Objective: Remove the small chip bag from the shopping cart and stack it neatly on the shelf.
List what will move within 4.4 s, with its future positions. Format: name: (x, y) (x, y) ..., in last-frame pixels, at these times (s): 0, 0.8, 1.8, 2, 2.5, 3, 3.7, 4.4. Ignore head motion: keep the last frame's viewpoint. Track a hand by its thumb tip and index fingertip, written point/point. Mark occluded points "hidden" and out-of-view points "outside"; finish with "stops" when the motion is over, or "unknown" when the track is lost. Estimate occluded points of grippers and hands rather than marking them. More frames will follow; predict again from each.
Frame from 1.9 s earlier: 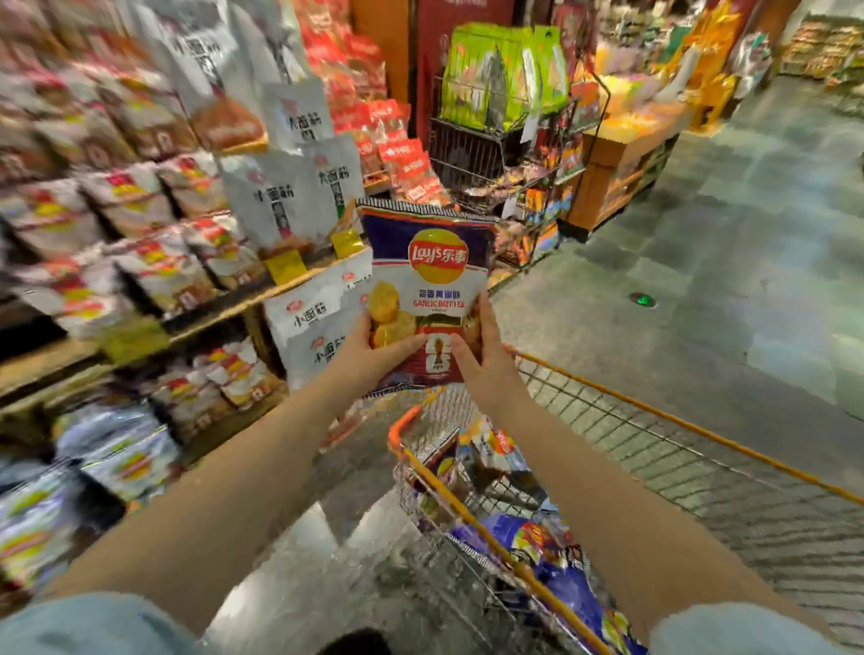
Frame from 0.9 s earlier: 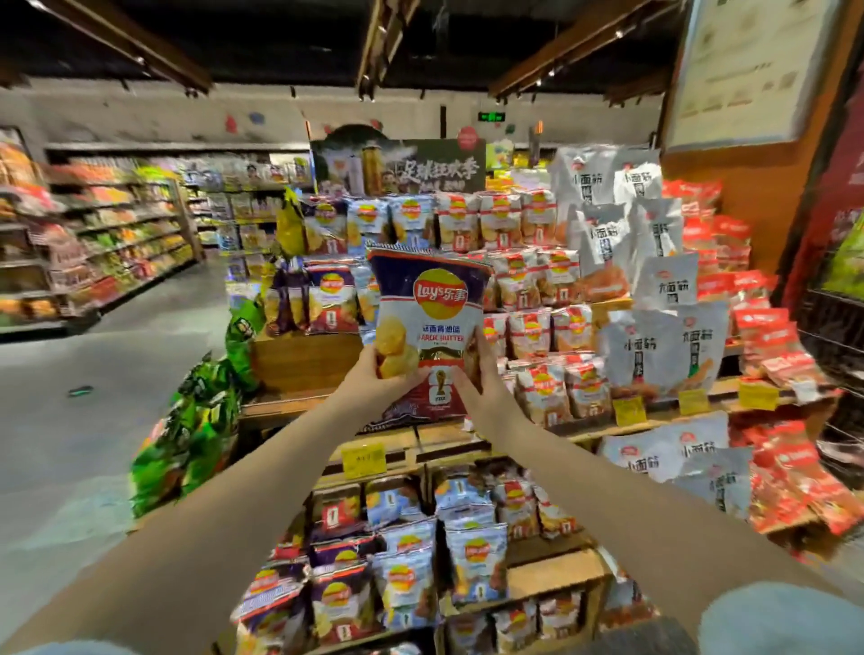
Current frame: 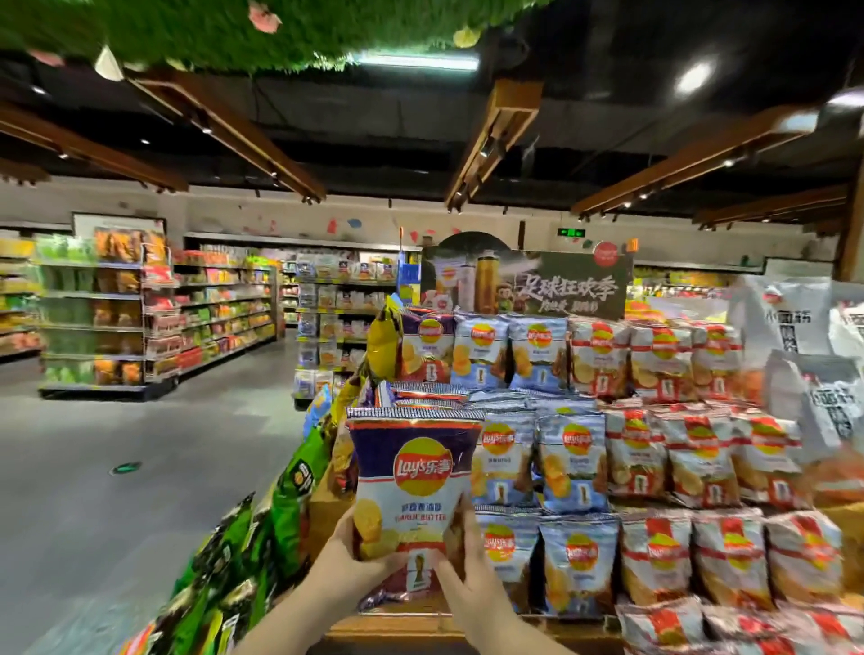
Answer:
purple Lay's garlic butter chip bag: (413, 500) (389, 502) (390, 533) (384, 528) (336, 546) hidden hidden hidden
left hand: (409, 561)/(378, 509) (388, 542)/(373, 521) (389, 566)/(363, 537) (373, 552)/(355, 534) (478, 426)/(480, 437) outside unknown
right hand: (422, 541)/(458, 489) (397, 539)/(418, 499) (400, 569)/(410, 532) (399, 555)/(414, 550) (481, 448)/(475, 473) outside unknown

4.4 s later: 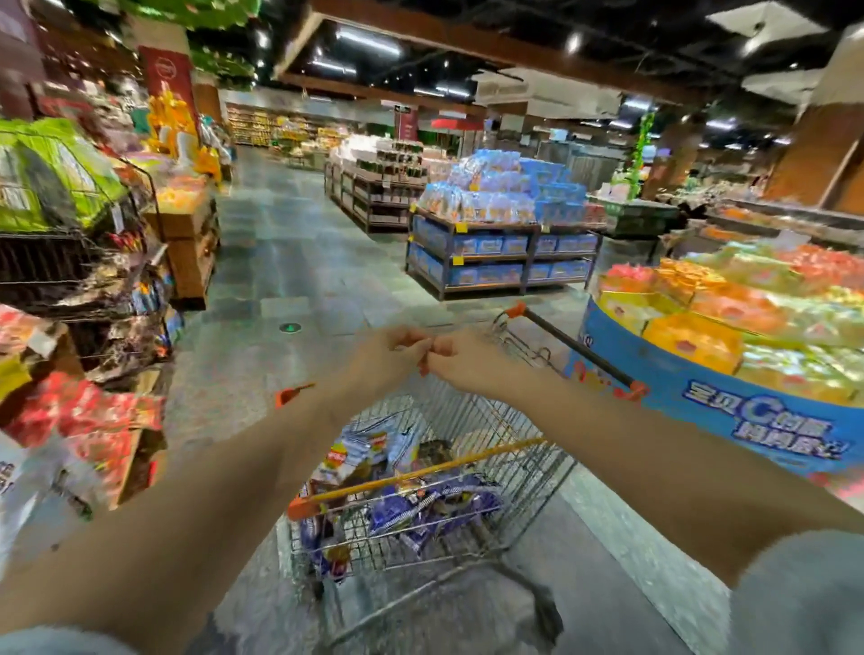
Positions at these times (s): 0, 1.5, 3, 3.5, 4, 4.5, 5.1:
purple Lay's garlic butter chip bag: hidden (355, 472) (367, 361) (420, 301) (485, 270) (595, 512) hidden
left hand: (425, 344)/(431, 349) (342, 454)/(310, 425) (381, 385)/(330, 371) (416, 332)/(384, 311) (475, 287)/(433, 246) (582, 517)/(450, 447) unknown
right hand: (425, 354)/(428, 374) (358, 447)/(333, 422) (359, 342)/(352, 336) (421, 325)/(424, 285) (466, 298)/(473, 251) (506, 523)/(485, 412) unknown

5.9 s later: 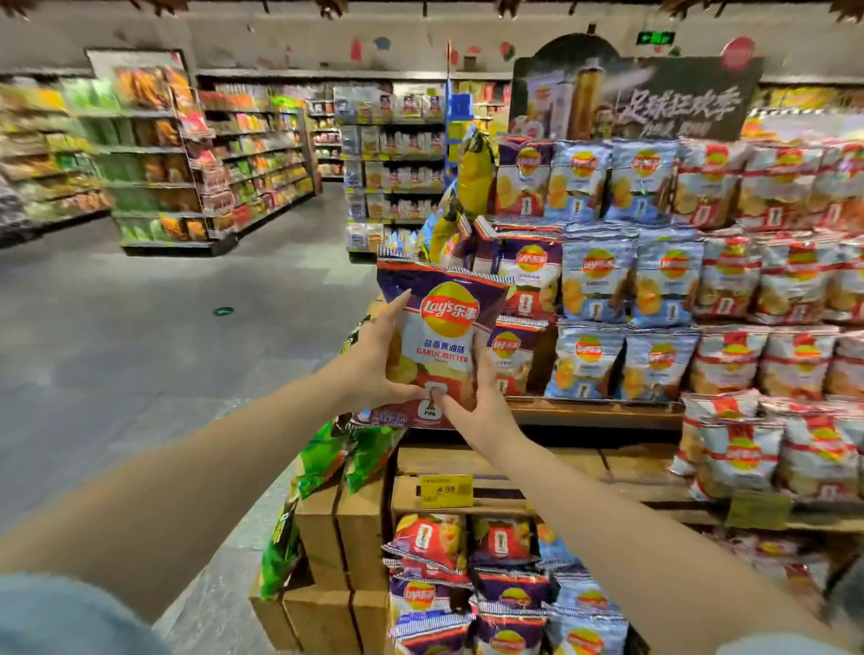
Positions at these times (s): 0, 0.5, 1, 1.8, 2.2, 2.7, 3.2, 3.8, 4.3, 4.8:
purple Lay's garlic butter chip bag: (435, 344) (437, 323) (436, 338) (445, 344) (440, 347) (432, 348) (432, 348) hidden hidden hidden
left hand: (429, 385)/(411, 287) (435, 355)/(427, 285) (428, 359)/(422, 307) (433, 366)/(435, 317) (430, 366)/(426, 324) (484, 344)/(484, 330) (603, 421)/(619, 408) outside unknown
right hand: (432, 385)/(471, 331) (435, 356)/(467, 307) (439, 364)/(463, 324) (450, 371)/(469, 335) (457, 368)/(469, 345) (491, 344)/(494, 336) (612, 416)/(615, 408) outside unknown

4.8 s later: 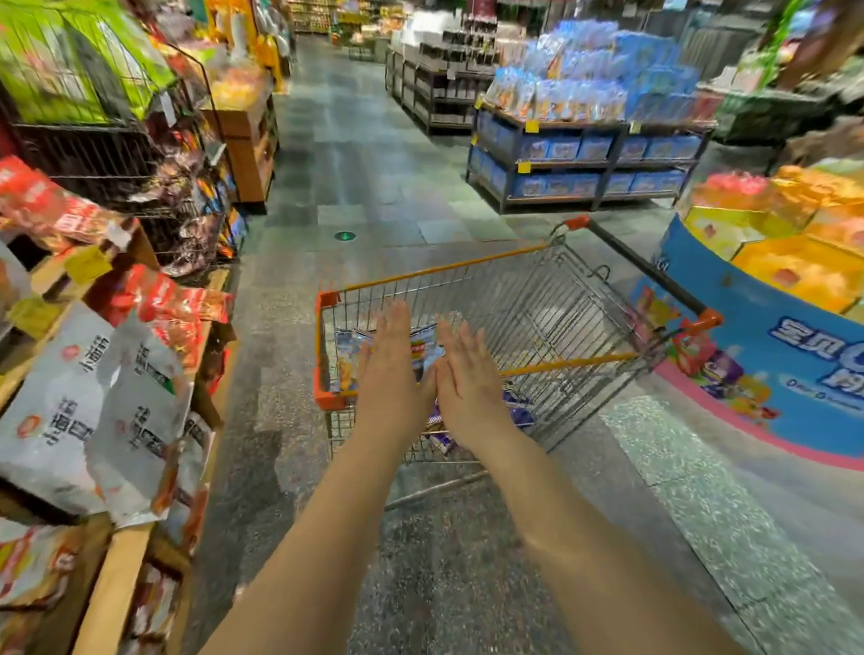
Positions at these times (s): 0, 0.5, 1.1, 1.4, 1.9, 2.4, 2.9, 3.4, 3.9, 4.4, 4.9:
light blue striped Lay's chip bag: (354, 358) (354, 358) (354, 358) (354, 358) (354, 358) (373, 358) (372, 359) (381, 344) (388, 256) (292, 122) outside
left hand: (436, 355)/(398, 298) (465, 320)/(438, 280) (388, 357)/(394, 318) (370, 366)/(387, 331) (357, 391)/(368, 348) (353, 393)/(364, 351) (361, 388)/(363, 352) (370, 378)/(371, 335) (385, 296)/(379, 246) (300, 192)/(269, 90) outside
right hand: (439, 355)/(440, 315) (463, 322)/(462, 294) (408, 347)/(404, 324) (396, 369)/(388, 343) (382, 384)/(379, 357) (374, 394)/(373, 358) (374, 391)/(373, 360) (380, 378)/(380, 340) (395, 291)/(393, 246) (306, 186)/(290, 96) outside

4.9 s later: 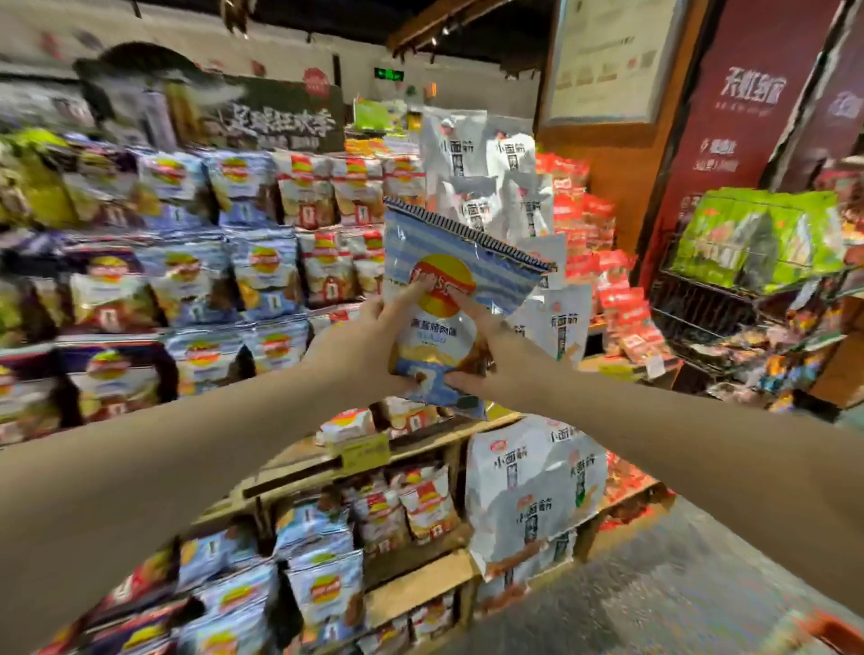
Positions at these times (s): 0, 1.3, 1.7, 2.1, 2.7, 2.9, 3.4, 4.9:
light blue striped Lay's chip bag: (450, 308) (253, 395) (269, 406) (268, 401) (253, 398) (253, 398) hidden hidden
left hand: (419, 383)/(425, 274) (254, 423)/(243, 385) (262, 446)/(263, 406) (263, 432)/(270, 401) (274, 407)/(288, 382) (304, 383)/(327, 369) (505, 545)/(553, 516) outside
right hand: (442, 369)/(452, 283) (264, 424)/(256, 388) (286, 433)/(279, 397) (269, 422)/(289, 405) (279, 385)/(295, 375) (309, 378)/(333, 373) (529, 548)/(560, 527) outside

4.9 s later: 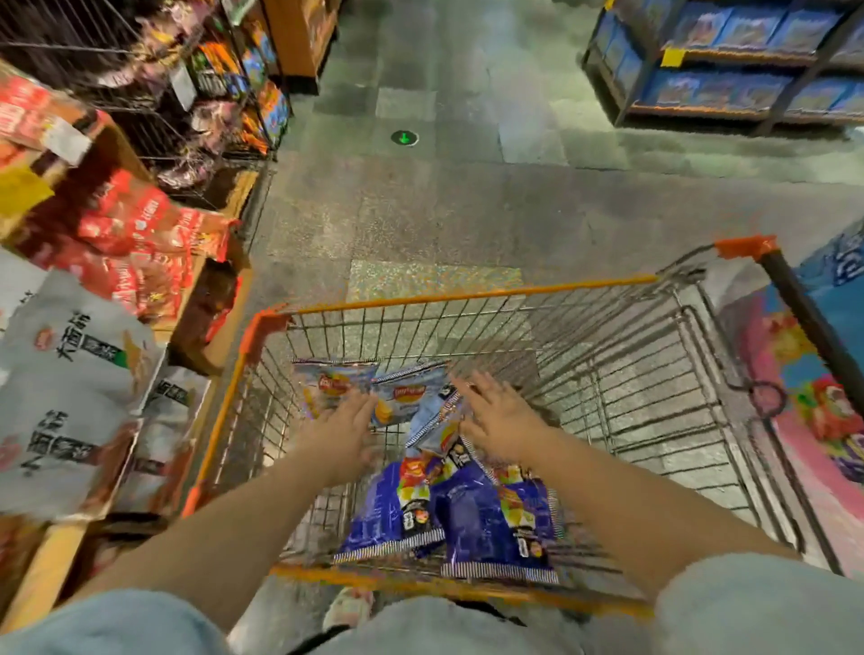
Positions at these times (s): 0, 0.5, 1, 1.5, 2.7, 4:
light blue striped Lay's chip bag: (437, 419) (437, 419) (440, 415) (438, 407) outside hidden
left hand: (374, 443)/(372, 389) (426, 484)/(432, 440) (440, 454)/(436, 415) (441, 443)/(439, 400) outside unknown
right hand: (458, 413)/(453, 368) (490, 436)/(483, 401) (464, 432)/(454, 398) (452, 429)/(447, 385) outside unknown

